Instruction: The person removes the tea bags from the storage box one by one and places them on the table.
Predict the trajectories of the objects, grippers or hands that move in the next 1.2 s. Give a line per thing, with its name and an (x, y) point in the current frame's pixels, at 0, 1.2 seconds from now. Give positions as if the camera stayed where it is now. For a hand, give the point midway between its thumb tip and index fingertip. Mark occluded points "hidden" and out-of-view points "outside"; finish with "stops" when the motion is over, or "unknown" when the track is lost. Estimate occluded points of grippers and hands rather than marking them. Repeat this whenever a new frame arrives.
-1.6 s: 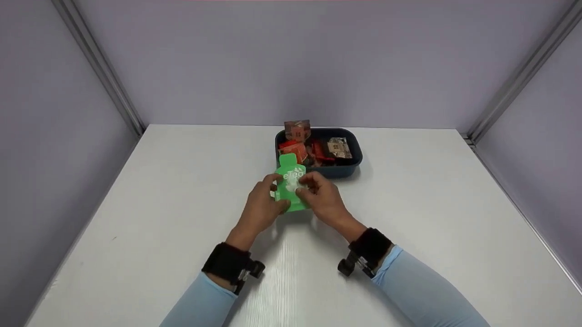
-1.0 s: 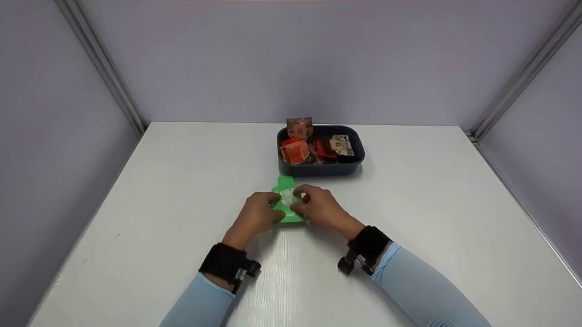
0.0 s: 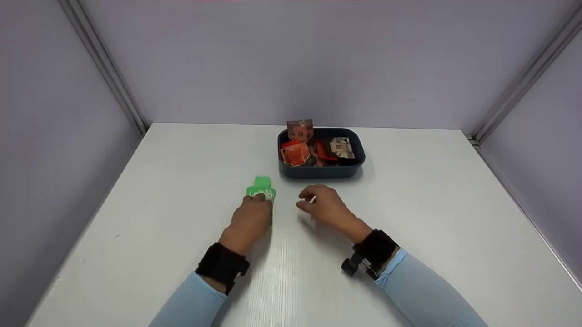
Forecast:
bright green bottle-shaped pouch: (262, 193) (204, 189)
left hand: (264, 213) (204, 210)
right hand: (297, 202) (311, 193)

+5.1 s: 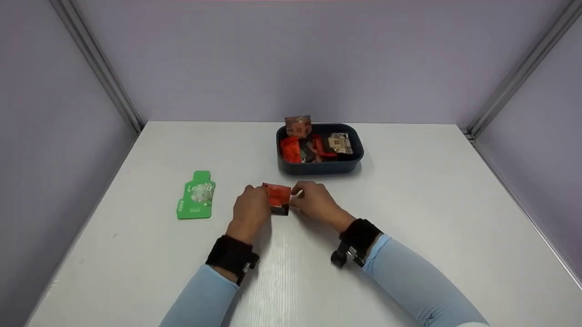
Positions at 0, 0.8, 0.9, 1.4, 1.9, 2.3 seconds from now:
red-orange and black tea bag: (277, 198) (258, 193) (250, 192) (233, 194) (232, 191) (229, 197)
left hand: (262, 201) (263, 206) (256, 206) (240, 205) (246, 197) (290, 164)
right hand: (289, 199) (294, 197) (294, 197) (296, 196) (302, 187) (323, 153)

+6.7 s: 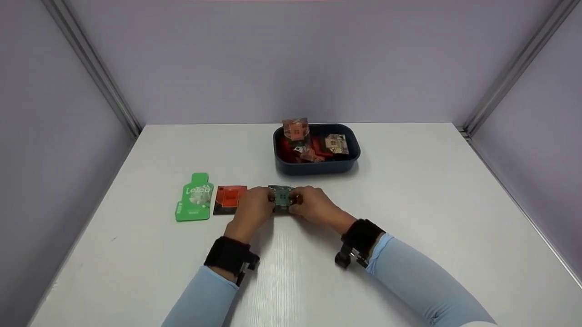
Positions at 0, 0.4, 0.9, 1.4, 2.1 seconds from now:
dark green patterned tea bag: (282, 198) (276, 196) (267, 196) (264, 196) (274, 205)
left hand: (271, 204) (282, 207) (271, 210) (268, 211) (286, 171)
right hand: (288, 205) (283, 207) (289, 203) (290, 202) (312, 169)

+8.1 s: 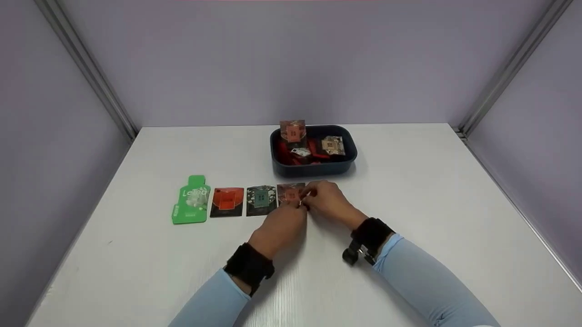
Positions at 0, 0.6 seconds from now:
left hand: (298, 215) (299, 163)
right hand: (302, 198) (319, 159)

